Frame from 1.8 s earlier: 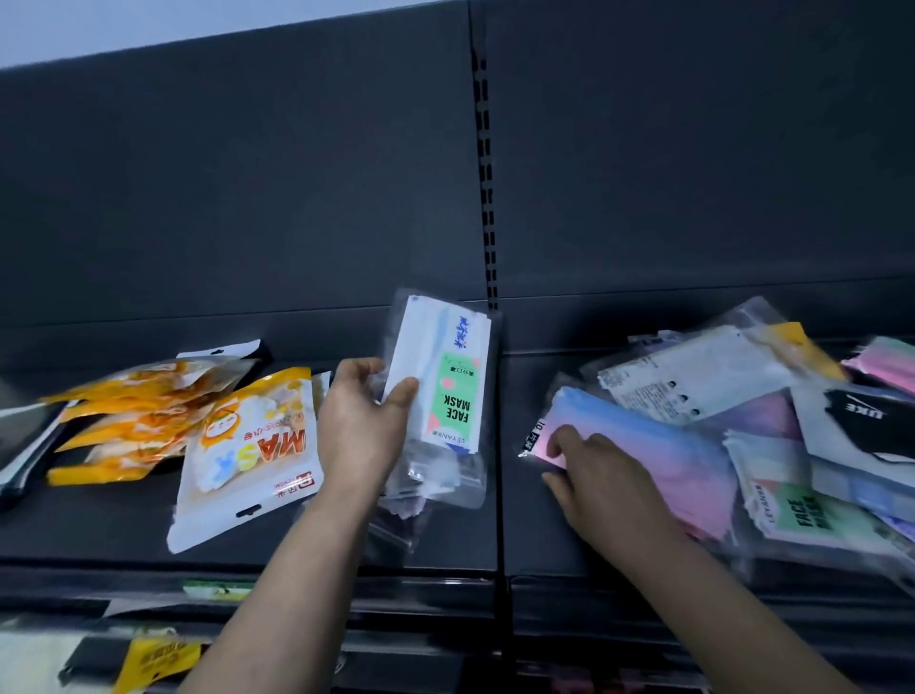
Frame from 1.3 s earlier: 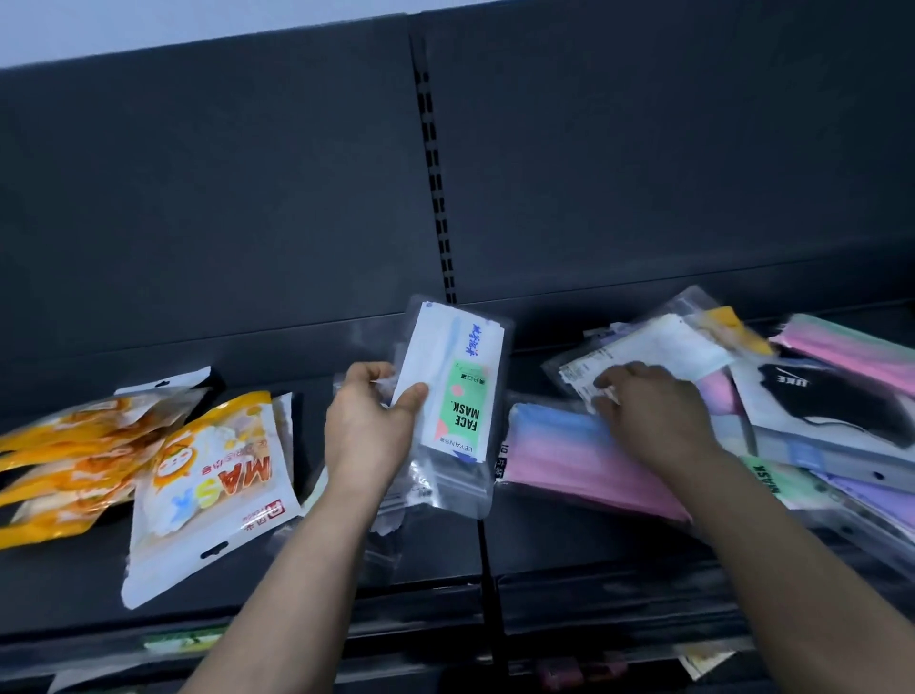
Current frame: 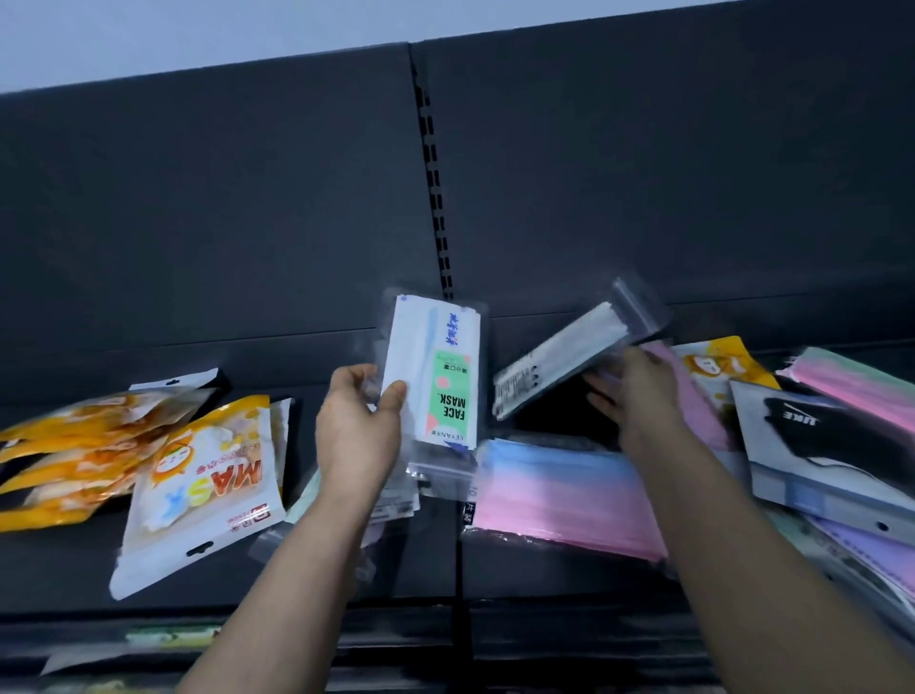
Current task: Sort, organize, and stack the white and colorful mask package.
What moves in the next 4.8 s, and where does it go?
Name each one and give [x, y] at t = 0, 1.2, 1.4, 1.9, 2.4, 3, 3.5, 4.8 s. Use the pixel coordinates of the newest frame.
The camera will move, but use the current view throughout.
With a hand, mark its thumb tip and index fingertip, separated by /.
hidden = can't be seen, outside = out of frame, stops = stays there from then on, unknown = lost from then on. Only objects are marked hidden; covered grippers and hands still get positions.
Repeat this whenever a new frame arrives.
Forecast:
white mask pack with green label: [433, 384] hidden hidden hidden [425, 435] stops
blue-pink gradient mask pack: [569, 497] [569, 497] [569, 497] [569, 497] [590, 495] [557, 472] [543, 428] hidden
white mask pack with black print: [572, 353] [402, 431] [351, 444] [358, 434] [370, 444] stops
purple-pink gradient mask pack: [689, 398] [689, 398] [689, 398] [689, 398] [689, 398] [689, 398] [659, 411] [530, 432]
pastel mask pack with green label: [749, 514] [749, 514] [749, 514] [749, 514] [749, 514] [749, 514] [749, 514] [768, 527]
left hand: [396, 376]/[375, 369] [278, 416]/[287, 395] [328, 561]/[345, 481] [350, 536]/[359, 451] [585, 516]/[568, 454] [587, 467]/[572, 426] [596, 412]/[592, 402] [728, 466]/[719, 456]
right hand: [617, 355]/[612, 344] [434, 391]/[475, 372] [344, 489]/[374, 429] [368, 474]/[381, 439] [642, 481]/[625, 454] [708, 469]/[677, 446] [700, 411]/[704, 391] [839, 516]/[816, 483]

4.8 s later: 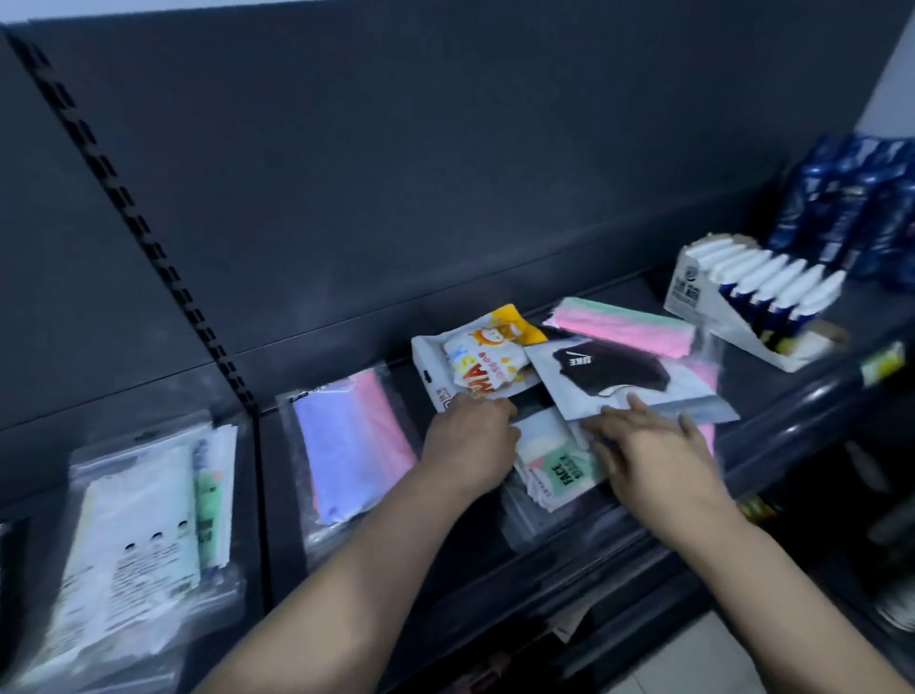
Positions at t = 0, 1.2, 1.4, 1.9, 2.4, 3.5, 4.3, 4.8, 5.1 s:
pastel mask pack with green label: [555, 465] [507, 361] [509, 360] [484, 348] [166, 478] [149, 520] stops
pink-green gradient mask pack: [625, 329] [634, 318] [609, 358] [589, 327] [387, 406] [400, 405] stops
purple-pink gradient mask pack: [701, 422] [701, 422] [701, 422] [701, 422] [701, 422] [701, 422] [636, 406] [641, 397] [604, 370]
black mask pack: [618, 376] [618, 376] [618, 376] [618, 376] [618, 376] [618, 376] [618, 376] [638, 333] [637, 318]
left hand: [514, 424]/[509, 417] [479, 352]/[467, 365] [486, 353]/[473, 368] [470, 354]/[460, 371] [116, 503]/[63, 497] [539, 393]/[528, 387] [606, 406]/[532, 377] [601, 384]/[590, 385] [559, 368]/[562, 370]
right hand: [594, 438]/[577, 415] [606, 354]/[618, 352] [607, 345]/[627, 305] [610, 295]/[614, 260] [390, 376]/[397, 329] [629, 431]/[606, 397] [631, 413]/[604, 377] [629, 406]/[618, 375] [634, 381]/[624, 350]

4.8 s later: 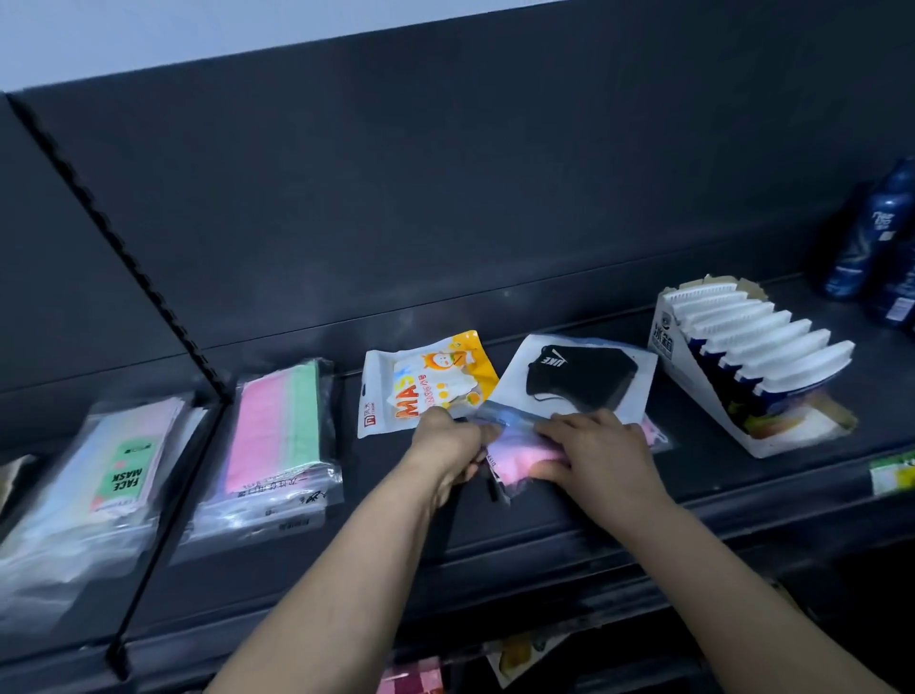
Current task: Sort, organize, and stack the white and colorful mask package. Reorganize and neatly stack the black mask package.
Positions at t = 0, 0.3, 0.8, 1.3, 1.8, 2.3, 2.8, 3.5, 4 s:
purple-pink gradient mask pack: [532, 452] [484, 417] [397, 466] [254, 406] [257, 436] [257, 436] [257, 436] [257, 436] hidden
yellow cartoon mask pack: [426, 384] [426, 384] [426, 384] [426, 384] [398, 389] [415, 410] [435, 419] [452, 414] [118, 456]
black mask pack: [578, 379] [575, 364] [595, 411] [595, 411] [595, 411] [598, 412] [550, 420] [568, 312] [281, 416]
left hand: [501, 430]/[490, 429] [441, 407]/[446, 410] [298, 393]/[294, 372] [232, 418]/[194, 388] [403, 419]/[404, 383] [469, 399]/[441, 433] [453, 441]/[453, 401] [446, 418]/[380, 376] [131, 463]/[110, 479]
right hand: [525, 460]/[533, 422] [522, 434]/[539, 397] [408, 417]/[419, 435] [299, 432]/[312, 401] [493, 429]/[484, 390] [552, 435]/[552, 405] [540, 436]/[600, 376] [607, 337]/[640, 285] [342, 404]/[335, 369]

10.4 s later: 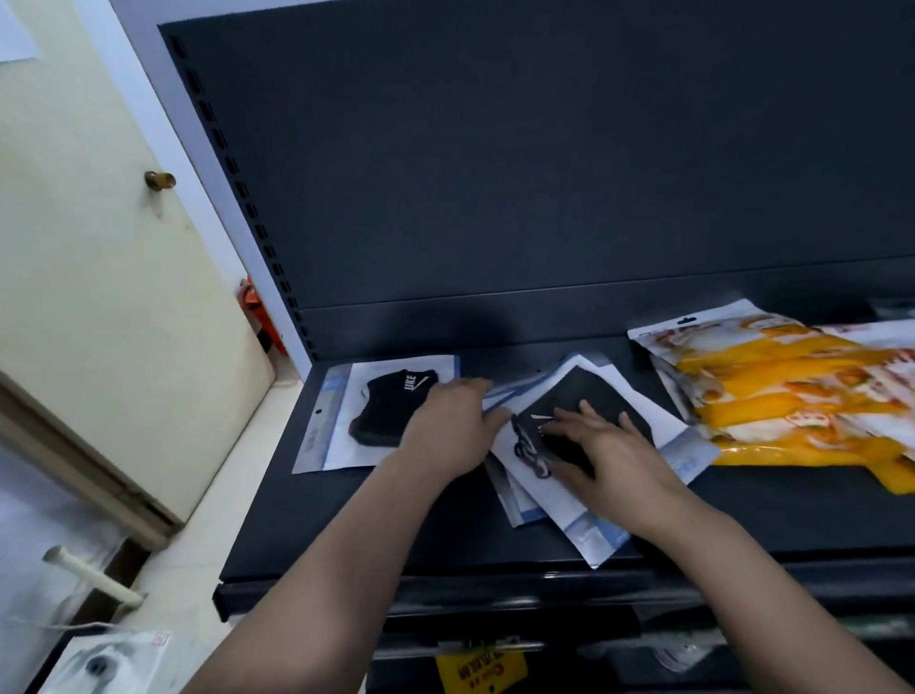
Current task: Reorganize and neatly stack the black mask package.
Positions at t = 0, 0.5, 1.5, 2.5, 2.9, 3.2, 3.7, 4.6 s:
black mask pack: [593, 436] [597, 435] [393, 460] [362, 426] [373, 428] stops
black mask pack: hidden hidden [578, 430] [576, 433] [594, 456] [596, 458] [558, 404] [401, 395]
black mask pack: hidden hidden hidden hidden hidden hidden [550, 503] [563, 427]
left hand: [506, 406]/[489, 385] [554, 409]/[495, 395] [412, 482]/[390, 420] [456, 413]/[448, 392] [549, 404]/[513, 395] [573, 435]/[534, 415] [528, 392]/[508, 390] [367, 390]/[345, 393]
right hand: [546, 459]/[536, 416] [591, 425]/[594, 413] [448, 453]/[438, 432] [528, 446]/[517, 411] [594, 479]/[552, 453] [550, 479]/[568, 412] [585, 450]/[592, 396] [540, 506]/[520, 411]

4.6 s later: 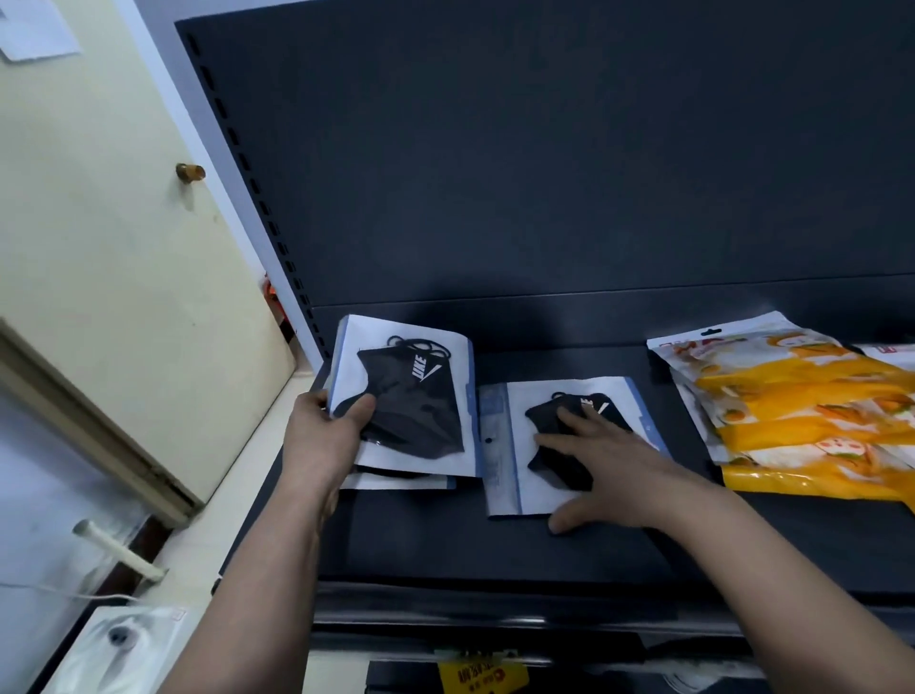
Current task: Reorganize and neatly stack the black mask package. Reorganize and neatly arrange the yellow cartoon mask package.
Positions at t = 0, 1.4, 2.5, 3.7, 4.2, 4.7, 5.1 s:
black mask pack: [572, 441] [352, 501] [366, 496] stops
yellow cartoon mask pack: [743, 353] [743, 353] [743, 353] [743, 353] [714, 358] [553, 406] [572, 403]
left hand: [372, 393]/[352, 394] [328, 507]/[322, 442] [381, 405]/[377, 370] [661, 386]/[644, 357] [709, 371]/[698, 354] [612, 443]/[594, 417] [618, 448]/[591, 401]
right hand: [543, 523]/[528, 421] [359, 504]/[374, 455] [358, 490]/[386, 426] [728, 468]/[722, 424] [814, 416]/[824, 356] [726, 451]/[669, 417] [733, 450]/[706, 411]

